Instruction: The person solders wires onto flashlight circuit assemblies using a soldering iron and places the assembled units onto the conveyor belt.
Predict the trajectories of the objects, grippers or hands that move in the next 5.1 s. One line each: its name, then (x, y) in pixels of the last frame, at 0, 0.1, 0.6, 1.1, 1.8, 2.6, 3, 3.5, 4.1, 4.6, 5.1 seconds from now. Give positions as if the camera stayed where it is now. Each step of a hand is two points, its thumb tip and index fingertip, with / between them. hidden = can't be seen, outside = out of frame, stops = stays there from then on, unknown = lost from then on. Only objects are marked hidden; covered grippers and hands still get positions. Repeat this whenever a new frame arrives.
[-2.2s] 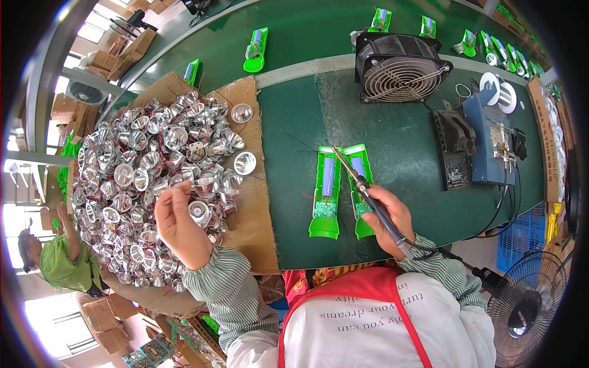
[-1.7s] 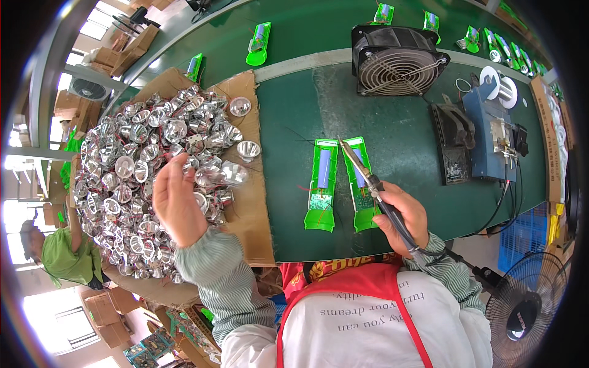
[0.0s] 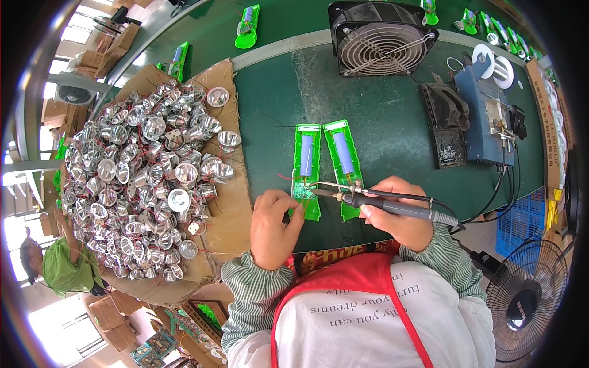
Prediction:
soldering iron: (379, 204) (381, 204) (389, 201) (387, 205) (381, 204) (372, 200) (389, 194) (412, 177) (435, 164) (429, 166) (409, 185)
green flashlight housing with battery: (306, 171) (306, 171) (306, 171) (306, 171) (306, 171) (306, 171) (306, 171) (285, 90) outside stops
green flashlight housing with battery: (247, 27) (247, 27) (247, 27) (247, 27) (247, 27) (247, 27) (247, 27) (247, 27) (282, 0) (281, 38) (290, 163)
silver reflector with wires: hidden hidden (276, 225) hidden hidden hidden hidden hidden (337, 12) (337, 12) hidden
left hand: (298, 211)/(296, 208) (299, 210)/(296, 207) (283, 226)/(276, 215) (300, 231)/(297, 224) (290, 207)/(284, 204) (298, 205)/(293, 203) (301, 208)/(292, 203) (285, 136)/(267, 120) (306, 14)/outside (282, 68)/(262, 33) (275, 209)/(258, 190)
right hand: (366, 211)/(370, 200) (369, 211)/(374, 199) (375, 210)/(380, 196) (376, 212)/(379, 199) (368, 212)/(371, 199) (357, 206)/(359, 196) (377, 201)/(381, 187) (400, 184)/(402, 169) (425, 167)/(430, 159) (418, 169)/(422, 159) (400, 191)/(403, 177)

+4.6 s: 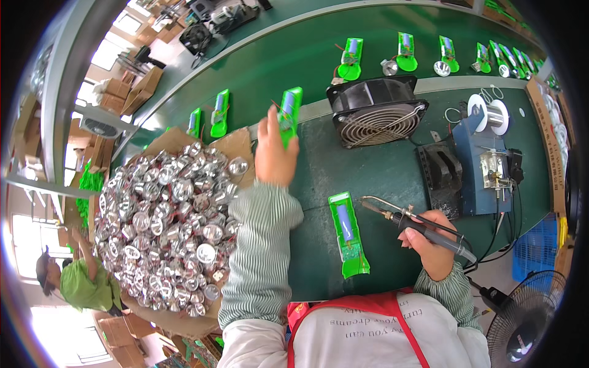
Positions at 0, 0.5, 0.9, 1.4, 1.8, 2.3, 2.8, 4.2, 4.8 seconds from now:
soldering iron: (419, 229) (398, 249) (393, 256) (387, 255) (382, 256) (360, 254) (355, 252) (366, 257) (352, 254)
green flashlight housing with battery: (289, 115) (301, 229) stops
silver reflector with wires: hidden hidden hidden (231, 249) (251, 264) (279, 268) (280, 269) hidden (279, 265)
left hand: (292, 142)/(272, 109) (288, 266)/(274, 250) (232, 245)/(221, 237) (246, 234)/(243, 231) (267, 252)/(264, 253) (291, 258)/(289, 257) (294, 260)/(291, 259) (286, 262)/(284, 260) (292, 256)/(288, 255)
right hand: (409, 233)/(413, 223) (390, 255)/(394, 242) (383, 263)/(387, 250) (379, 262)/(382, 250) (373, 262)/(376, 249) (347, 261)/(350, 250) (342, 259)/(343, 250) (353, 263)/(355, 253) (340, 262)/(340, 251)

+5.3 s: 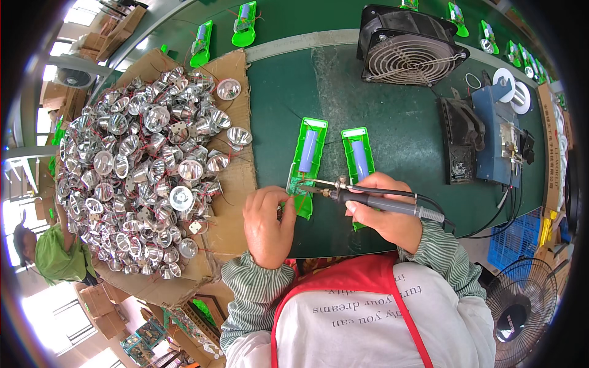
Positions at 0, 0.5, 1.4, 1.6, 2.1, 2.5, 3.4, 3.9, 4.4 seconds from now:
soldering iron: (368, 200) (379, 202) (438, 183) (444, 177) (437, 180) (424, 198) (402, 205) (372, 202) (364, 197)
green flashlight housing with battery: (306, 166) (306, 166) outside outside stops
green flashlight housing with battery: (244, 24) (244, 24) (244, 24) (268, 9) (281, 41) (297, 167) stops
silver reflector with wires: (280, 212) (281, 212) (376, 39) (391, 14) stops
silver reflector with wires: hidden hidden hidden hidden hidden hidden (174, 231) (271, 214) (273, 212)
left hand: (290, 203)/(286, 199) (293, 205)/(286, 199) (343, 26)/(333, 18) (290, 18)/outside (287, 78)/(272, 38) (308, 212)/(296, 181) (192, 198)/(189, 192) (284, 202)/(279, 200) (285, 202)/(280, 201)
right hand: (352, 207)/(353, 196) (363, 210)/(366, 197) (428, 186)/(433, 177) (435, 181)/(439, 173) (427, 183)/(431, 172) (415, 203)/(418, 191) (390, 212)/(393, 198) (356, 209)/(357, 197) (347, 205)/(347, 194)

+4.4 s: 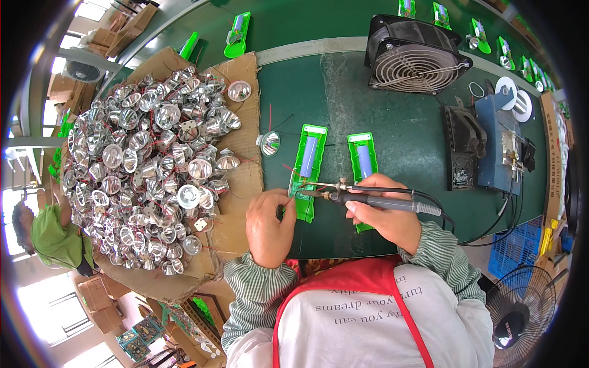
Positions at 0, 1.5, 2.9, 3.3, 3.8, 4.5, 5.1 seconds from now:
soldering iron: (368, 200) (374, 205) (428, 189) (442, 177) (439, 175) (432, 195) (420, 212)
green flashlight housing with battery: (306, 172) (306, 172) (330, 111) (414, 10) stops
green flashlight housing with battery: (237, 35) (237, 35) (237, 35) (237, 35) (276, 13) (325, 178) (319, 185)
silver reflector with wires: (280, 212) hidden hidden hidden (382, 23) hidden hidden
silver reflector with wires: (268, 143) (268, 143) (268, 143) (268, 143) (268, 143) (268, 143) (275, 185)
left hand: (290, 204)/(285, 202) (295, 208)/(293, 204) (311, 154)/(299, 134) (360, 31)/(355, 16) (265, 42)/(255, 12) (316, 221)/(313, 185) (265, 197)/(258, 196)
right hand: (352, 207)/(351, 196) (358, 212)/(357, 200) (417, 192)/(420, 181) (434, 178)/(437, 170) (426, 175)/(429, 167) (421, 198)/(424, 187) (409, 217)/(411, 203)

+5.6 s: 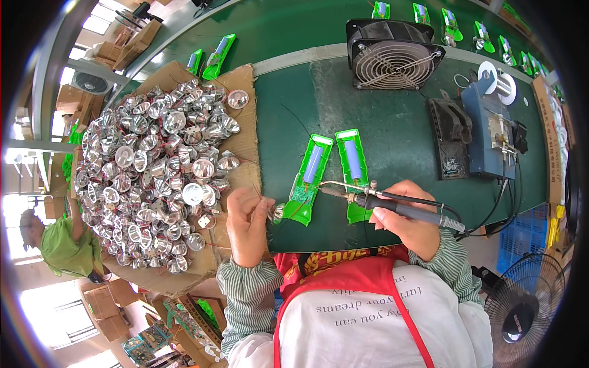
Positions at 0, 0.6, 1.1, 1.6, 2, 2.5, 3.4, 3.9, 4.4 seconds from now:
soldering iron: (392, 206) (379, 209) (374, 208) (373, 206) (378, 207) (374, 207) (377, 206) (370, 205) (368, 203)
left hand: (261, 202)/(262, 199) (291, 210)/(289, 207) stops
right hand: (380, 212)/(382, 199) (366, 216)/(367, 206) (358, 215)/(358, 205) (359, 213)/(360, 204) (365, 213)/(366, 203) (360, 214)/(361, 205) (363, 215)/(364, 203) (355, 210)/(355, 199) (352, 210)/(355, 201)

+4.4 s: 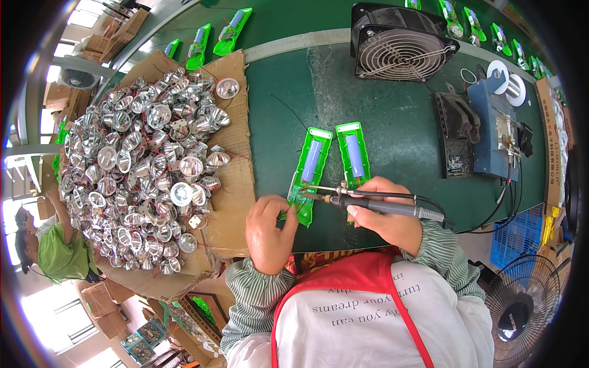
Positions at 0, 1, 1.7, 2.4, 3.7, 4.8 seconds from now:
soldering iron: (370, 204) (420, 180) (437, 165) (433, 181) (381, 202) (372, 195)
green flashlight housing with battery: (309, 175) (295, 108) outside stops
green flashlight housing with battery: (233, 32) (233, 32) (250, 16) (302, 117) (308, 164) (308, 164)
silver reflector with wires: (226, 88) (226, 88) (226, 88) (226, 88) (279, 208) hidden
right hand: (353, 212)/(356, 202) (406, 184)/(407, 171) (425, 166)/(428, 159) (420, 182)/(424, 173) (366, 207)/(367, 198) (355, 200)/(357, 190)

